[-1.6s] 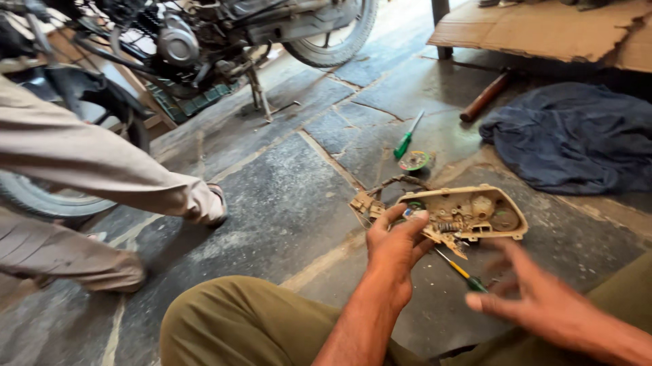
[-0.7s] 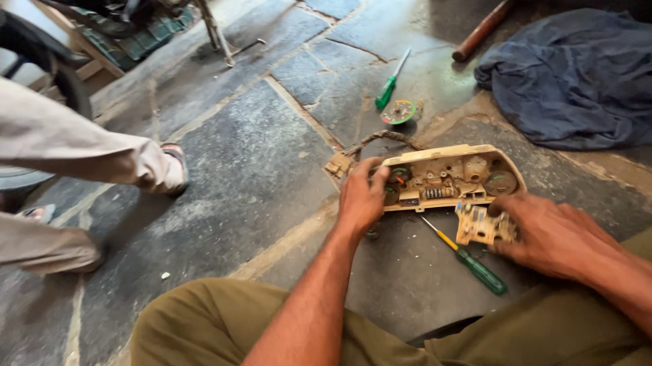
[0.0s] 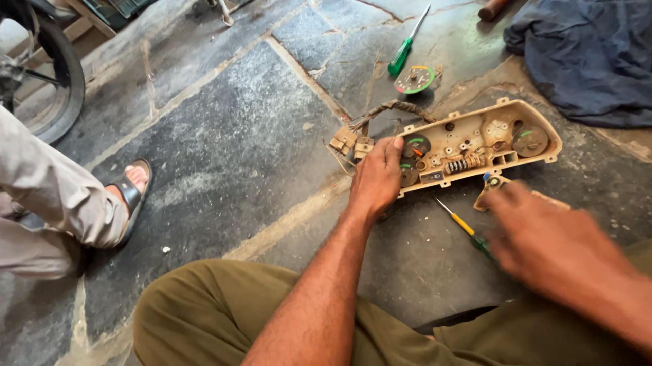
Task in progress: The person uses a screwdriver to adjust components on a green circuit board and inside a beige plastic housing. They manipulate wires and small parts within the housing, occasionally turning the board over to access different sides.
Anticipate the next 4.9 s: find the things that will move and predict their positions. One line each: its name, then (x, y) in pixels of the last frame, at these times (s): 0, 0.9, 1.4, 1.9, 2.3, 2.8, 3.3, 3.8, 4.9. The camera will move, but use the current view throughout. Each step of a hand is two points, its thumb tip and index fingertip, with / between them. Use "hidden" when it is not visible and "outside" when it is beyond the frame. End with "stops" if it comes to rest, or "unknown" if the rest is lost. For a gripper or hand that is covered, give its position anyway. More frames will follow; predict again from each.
beige plastic instrument housing: (471, 146) (468, 155) (470, 157) (468, 156) (467, 155) (468, 153) (431, 82) (337, 88) (449, 154)
green screwdriver with yellow-sleeved shaft: (473, 234) (542, 142) (536, 143) (525, 144) (521, 142) (512, 146) (629, 103) (581, 111) (568, 118)
left hand: (397, 138)/(397, 139) (402, 141)/(396, 141) (413, 149)/(402, 130) (442, 167)/(397, 117) (449, 202)/(423, 121) (443, 194)/(424, 122) (415, 138)/(373, 104) (317, 116)/(376, 102) (425, 199)/(417, 126)
right hand: (494, 246)/(495, 206) (544, 132)/(577, 108) (544, 131)/(575, 114) (536, 133)/(557, 117) (532, 137)/(553, 124) (518, 146)/(534, 129) outside/(651, 102) (633, 105)/(632, 107) (612, 105)/(629, 89)

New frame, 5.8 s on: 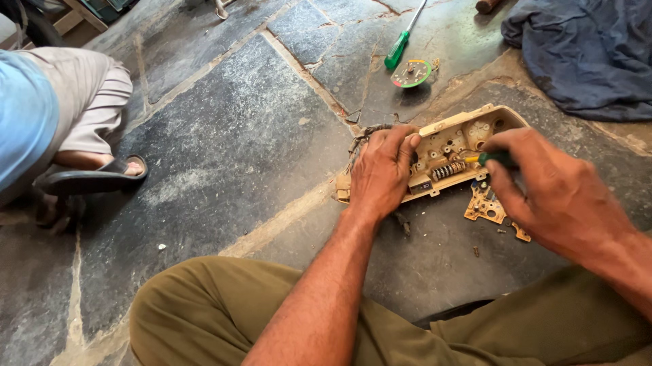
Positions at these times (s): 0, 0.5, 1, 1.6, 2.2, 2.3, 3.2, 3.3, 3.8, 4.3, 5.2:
beige plastic instrument housing: (451, 153) (452, 151) (451, 149) (453, 145) (446, 146) (446, 146) (453, 150) (453, 149) (451, 150) (453, 145) (355, 86)
green screwdriver with yellow-sleeved shaft: (485, 159) (487, 156) (496, 161) (478, 175) (470, 173) (470, 173) (488, 161) (488, 161) (499, 157) (517, 144) (562, 88)
left hand: (419, 138)/(415, 129) (410, 136)/(410, 129) (407, 134)/(404, 131) (404, 129)/(398, 137) (399, 125)/(393, 140) (400, 128)/(394, 140) (415, 131)/(411, 118) (414, 129)/(410, 117) (412, 128)/(406, 117) (457, 195)/(439, 143) (349, 100)/(372, 98)
right hand: (492, 171)/(496, 146) (497, 162)/(501, 140) (505, 152)/(516, 132) (488, 190)/(485, 169) (493, 195)/(476, 172) (488, 193)/(476, 173) (493, 158)/(506, 143) (495, 159)/(509, 147) (507, 156)/(521, 145) (528, 135)/(538, 131) (579, 101)/(594, 92)

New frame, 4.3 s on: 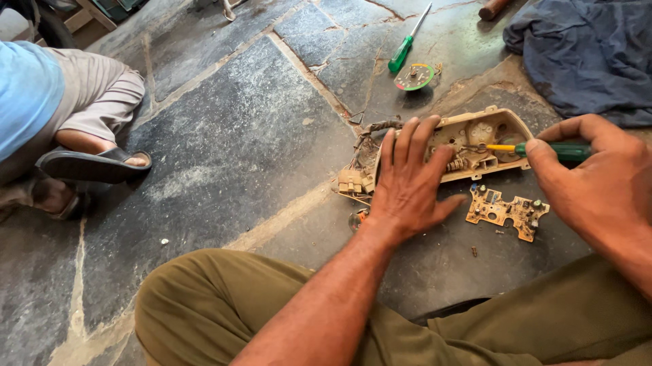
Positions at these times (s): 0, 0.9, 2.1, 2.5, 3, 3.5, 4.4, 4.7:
beige plastic instrument housing: (458, 149) (364, 89) (405, 95) (382, 94) (348, 94) (368, 96) (422, 127) (454, 147)
green screwdriver with yellow-sleeved shaft: (523, 149) (568, 94) (478, 136) (501, 132) (522, 163) (520, 178) stops
small dark screw: (474, 251) (474, 251) (474, 251) (474, 251) (474, 251) (474, 222) (474, 159) (474, 151)
left hand: (462, 199)/(445, 147) (358, 102)/(380, 101) (386, 109)/(411, 113) (366, 104)/(400, 105) (337, 102)/(367, 95) (356, 103)/(384, 98) (407, 128)/(438, 141) (440, 143)/(463, 163)
right hand: (534, 141)/(544, 138) (585, 109)/(601, 100) (492, 168)/(489, 134) (525, 144)/(526, 127) (521, 171)/(536, 142) (466, 292)/(468, 270) (477, 168)/(484, 145) (485, 164)/(491, 146)

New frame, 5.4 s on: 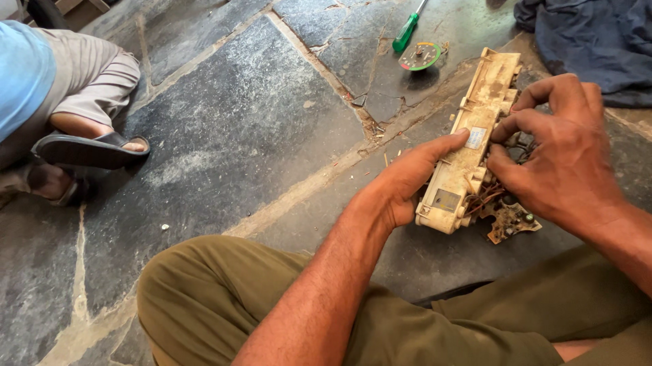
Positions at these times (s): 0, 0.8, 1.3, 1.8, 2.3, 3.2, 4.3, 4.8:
beige plastic instrument housing: (472, 140) (467, 143) (467, 138) (444, 74) (413, 92) (433, 142) stops
green screwdriver with yellow-sleeved shaft: (525, 159) (525, 159) (525, 159) (525, 159) (525, 159) (567, 120) (518, 98) (472, 147)
left hand: (464, 134)/(483, 155) (461, 134)/(484, 154) (460, 124)/(483, 142) (440, 92)/(435, 99) (420, 140)/(400, 111) (397, 130)/(382, 120) (418, 172)/(391, 119) (417, 171)/(397, 117)
right hand: (495, 151)/(505, 138) (494, 153)/(499, 138) (492, 146)/(502, 129) (507, 119)/(524, 83) (596, 94)/(639, 61) (571, 122)/(594, 122) (491, 112)/(517, 57) (446, 165)/(480, 86)

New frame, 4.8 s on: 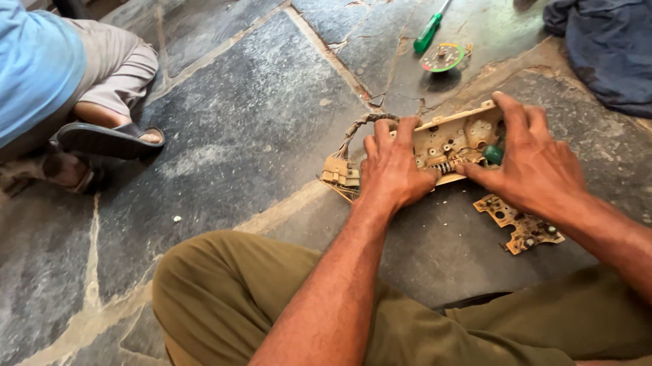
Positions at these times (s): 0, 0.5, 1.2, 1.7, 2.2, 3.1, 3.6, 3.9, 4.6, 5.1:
green screwdriver with yellow-sleeved shaft: (493, 156) (500, 148) (583, 115) (495, 182) (472, 194) (463, 197) (464, 192) (470, 194) (465, 194) (464, 192)
left hand: (434, 177)/(417, 121) (433, 175)/(419, 120) (446, 189)/(414, 116) (442, 197)/(416, 117) (446, 196)/(412, 118) (442, 194)/(409, 120) (444, 190)/(406, 122) (443, 189)/(406, 122) (445, 193)/(409, 125) (447, 187)/(401, 124)
right hand: (464, 173)/(505, 93) (464, 171)/(506, 94) (540, 99)/(545, 104) (499, 189)/(502, 166) (484, 216)/(475, 196) (493, 241)/(458, 192) (477, 223)/(468, 196) (467, 206)/(466, 184) (473, 211)/(469, 195) (471, 213)/(470, 189)

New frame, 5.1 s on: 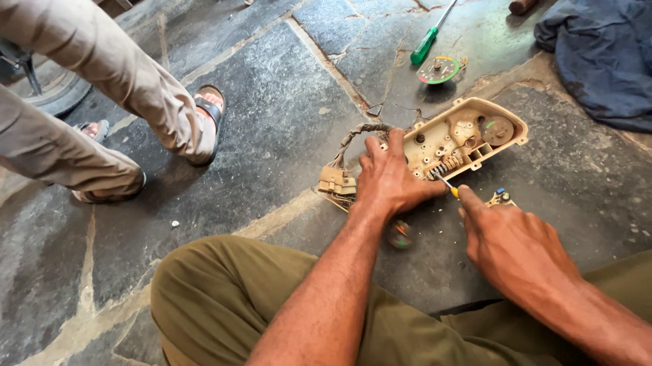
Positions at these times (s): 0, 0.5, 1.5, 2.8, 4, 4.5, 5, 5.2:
beige plastic instrument housing: (453, 145) (456, 145) (456, 145) (464, 145) (457, 143) (464, 145) stops
green screwdriver with yellow-sleeved shaft: (459, 196) (462, 190) (460, 195) (472, 191) stops
left hand: (444, 192)/(399, 131) (442, 194)/(405, 132) (443, 196)/(405, 129) (452, 193)/(403, 135) (448, 190)/(410, 133) (457, 192)/(408, 140) (451, 196)/(413, 140) (451, 197)/(414, 140)
right hand: (467, 217)/(466, 194) (468, 202)/(477, 205) (467, 211)/(462, 194) (480, 207)/(480, 195) (475, 210)/(472, 192) (474, 208)/(473, 195) (479, 202)/(491, 205) (479, 203)/(490, 206)

